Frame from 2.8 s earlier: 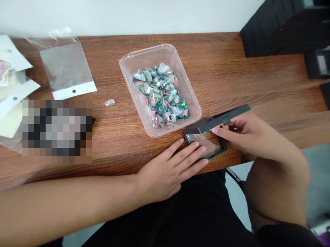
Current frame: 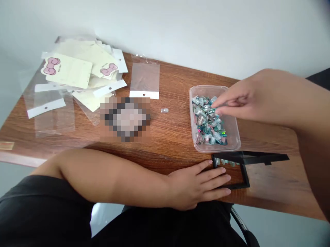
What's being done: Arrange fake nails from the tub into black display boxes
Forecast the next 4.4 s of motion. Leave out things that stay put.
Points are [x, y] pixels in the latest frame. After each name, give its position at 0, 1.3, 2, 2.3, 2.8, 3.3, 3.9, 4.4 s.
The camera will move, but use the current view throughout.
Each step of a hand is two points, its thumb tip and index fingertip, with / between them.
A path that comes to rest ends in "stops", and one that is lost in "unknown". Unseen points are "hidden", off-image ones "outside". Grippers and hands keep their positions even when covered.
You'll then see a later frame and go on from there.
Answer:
teal fake nail with rhinestones: hidden [225, 108] [246, 102] [232, 107] [252, 114] [240, 153] [231, 184] [227, 179]
left hand: [201, 199]/[228, 192] [201, 201]/[227, 191] [202, 199]/[227, 191] [203, 199]/[227, 190] [203, 199]/[228, 190] [210, 215]/[233, 192] [208, 211]/[229, 184] [213, 211]/[227, 198]
right hand: [216, 111]/[211, 107] [223, 113]/[229, 114] [242, 97]/[248, 105] [238, 106]/[230, 108] [258, 118]/[260, 117] [263, 204]/[258, 203] [235, 183]/[231, 186] [231, 177]/[227, 174]

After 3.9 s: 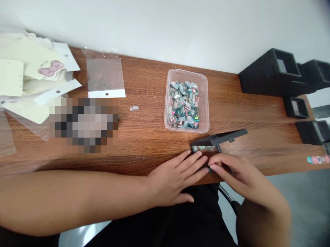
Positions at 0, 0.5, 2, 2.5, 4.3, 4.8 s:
teal fake nail with rhinestones: [210, 169] [207, 165] [208, 158] [202, 157] stops
left hand: [194, 199]/[208, 169] [197, 199]/[208, 182] [193, 195]/[203, 180] [193, 193]/[203, 180] stops
right hand: [212, 167]/[210, 171] [209, 162]/[206, 160] [214, 166]/[215, 159] [206, 163]/[206, 161] unknown

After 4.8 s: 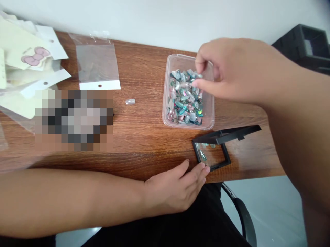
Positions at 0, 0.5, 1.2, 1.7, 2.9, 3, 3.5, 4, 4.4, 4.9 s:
long green fake nail: hidden [181, 86] [197, 82] [205, 50] hidden hidden hidden hidden hidden hidden
right hand: [199, 78]/[206, 80] [182, 91]/[174, 85] [203, 85]/[195, 83] [205, 59]/[207, 59] [204, 84]/[210, 81] [203, 88]/[206, 84] [191, 105]/[187, 103] [189, 105]/[191, 105] [190, 106]/[191, 104] [188, 109]/[190, 106]

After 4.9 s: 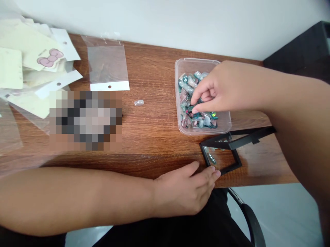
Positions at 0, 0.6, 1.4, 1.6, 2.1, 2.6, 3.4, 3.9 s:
light green fake nail: hidden [205, 102] [226, 80] [241, 110] [263, 157] [223, 161] [221, 156] [218, 154]
right hand: [197, 110]/[199, 107] [213, 104]/[203, 104] [227, 82]/[217, 83] unknown

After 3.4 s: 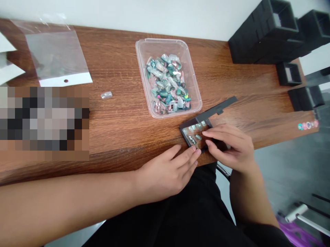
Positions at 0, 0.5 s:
right hand: [208, 142]/[204, 136] [201, 139]/[200, 137]

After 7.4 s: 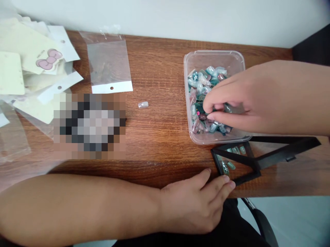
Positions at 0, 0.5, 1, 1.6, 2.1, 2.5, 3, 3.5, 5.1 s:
dark green fake nail: [207, 114] [271, 141] hidden [248, 175] [241, 163] [239, 160] [239, 160] [234, 160] hidden

